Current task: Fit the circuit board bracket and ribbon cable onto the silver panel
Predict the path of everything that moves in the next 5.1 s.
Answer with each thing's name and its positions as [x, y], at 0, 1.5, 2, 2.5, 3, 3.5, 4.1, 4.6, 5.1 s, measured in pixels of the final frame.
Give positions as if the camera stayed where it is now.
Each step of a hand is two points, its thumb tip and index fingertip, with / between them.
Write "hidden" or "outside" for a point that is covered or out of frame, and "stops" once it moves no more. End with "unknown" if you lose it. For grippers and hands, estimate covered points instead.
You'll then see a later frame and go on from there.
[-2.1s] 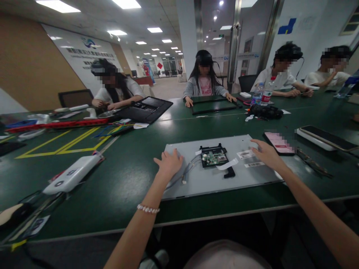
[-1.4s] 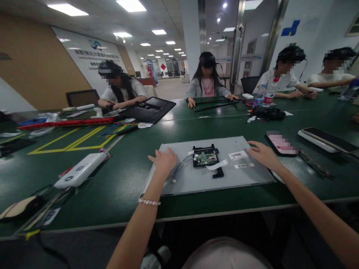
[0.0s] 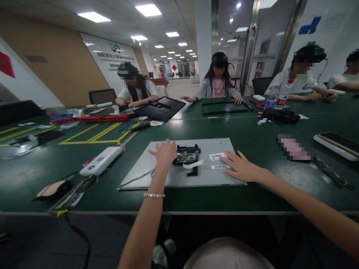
silver panel: [186, 162] [169, 162] stops
black bracket with circuit board: [186, 156] [174, 154] [174, 154] [173, 154] [172, 154] [169, 152] stops
left hand: [173, 144]/[170, 143] [172, 143]/[171, 143] [172, 142]/[172, 143] [180, 144]/[177, 147] [181, 152]/[179, 152] [176, 149]/[175, 149] [174, 153]/[172, 153] [153, 150]/[154, 147] unknown
right hand: [225, 172]/[220, 158] [208, 166]/[204, 162] [204, 182]/[200, 173] [204, 188]/[198, 173] [204, 190]/[197, 174] [203, 190]/[195, 174] [201, 194]/[193, 178] stops

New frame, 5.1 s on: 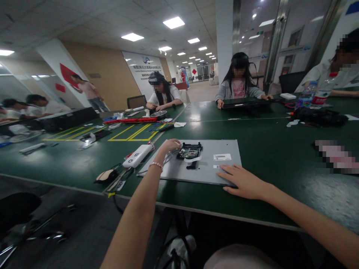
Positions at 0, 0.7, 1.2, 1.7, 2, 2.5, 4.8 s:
black bracket with circuit board: [190, 152] [190, 152] [190, 152] [190, 152] [190, 152] [190, 152] [177, 144]
white ribbon cable: [193, 159] [193, 159] [193, 159] [193, 159] [193, 159] [194, 159] [183, 136]
small white tape piece: hidden hidden [179, 136] [188, 136] stops

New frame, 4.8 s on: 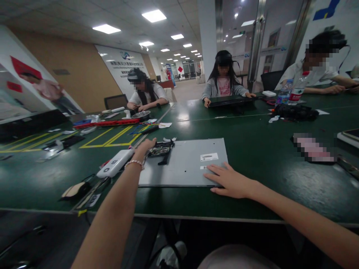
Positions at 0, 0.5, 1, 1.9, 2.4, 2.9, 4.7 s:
silver panel: [179, 161] [179, 161] [179, 161] [179, 161] hidden hidden [230, 167]
black bracket with circuit board: [160, 149] hidden hidden [158, 135] [177, 142] [204, 153] [204, 153]
right hand: [213, 192]/[204, 176] [215, 191]/[206, 177] [216, 175]/[207, 169] [233, 143]/[231, 138] [239, 141]/[239, 131] [249, 134]/[247, 132] unknown

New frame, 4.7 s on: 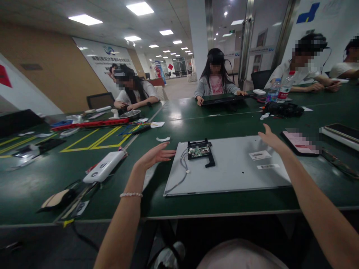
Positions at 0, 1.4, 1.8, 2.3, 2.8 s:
silver panel: [227, 164] [238, 163] stops
black bracket with circuit board: [199, 150] [199, 150] [208, 150] [217, 151] [226, 153]
left hand: [168, 145]/[170, 143] [197, 135]/[195, 137] [208, 156]/[202, 136] [215, 161]/[207, 137] [225, 163]/[215, 138]

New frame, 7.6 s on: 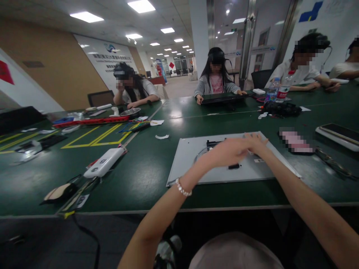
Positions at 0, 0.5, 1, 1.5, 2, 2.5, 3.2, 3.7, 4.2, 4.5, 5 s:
right hand: [243, 140]/[245, 135] [236, 144]/[236, 139] [230, 143]/[230, 137] [227, 154]/[223, 135] [229, 156]/[224, 136] [229, 156]/[225, 135] [229, 156]/[227, 133] [230, 156]/[226, 134] stops

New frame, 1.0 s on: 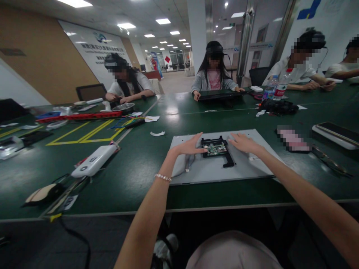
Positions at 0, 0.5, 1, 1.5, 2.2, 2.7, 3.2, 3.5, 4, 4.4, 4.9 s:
left hand: [205, 152]/[203, 133] [208, 159]/[209, 135] [209, 159]/[210, 135] [209, 160]/[210, 135] [208, 159]/[207, 137] [208, 159]/[207, 137] [209, 159]/[207, 137] [208, 159]/[207, 137] [207, 159]/[207, 137] [209, 159]/[206, 138] [208, 155]/[206, 136]
right hand: [228, 141]/[229, 135] [225, 153]/[221, 133] [228, 154]/[222, 134] [228, 154]/[223, 133] [228, 155]/[225, 130] [228, 155]/[224, 131] stops

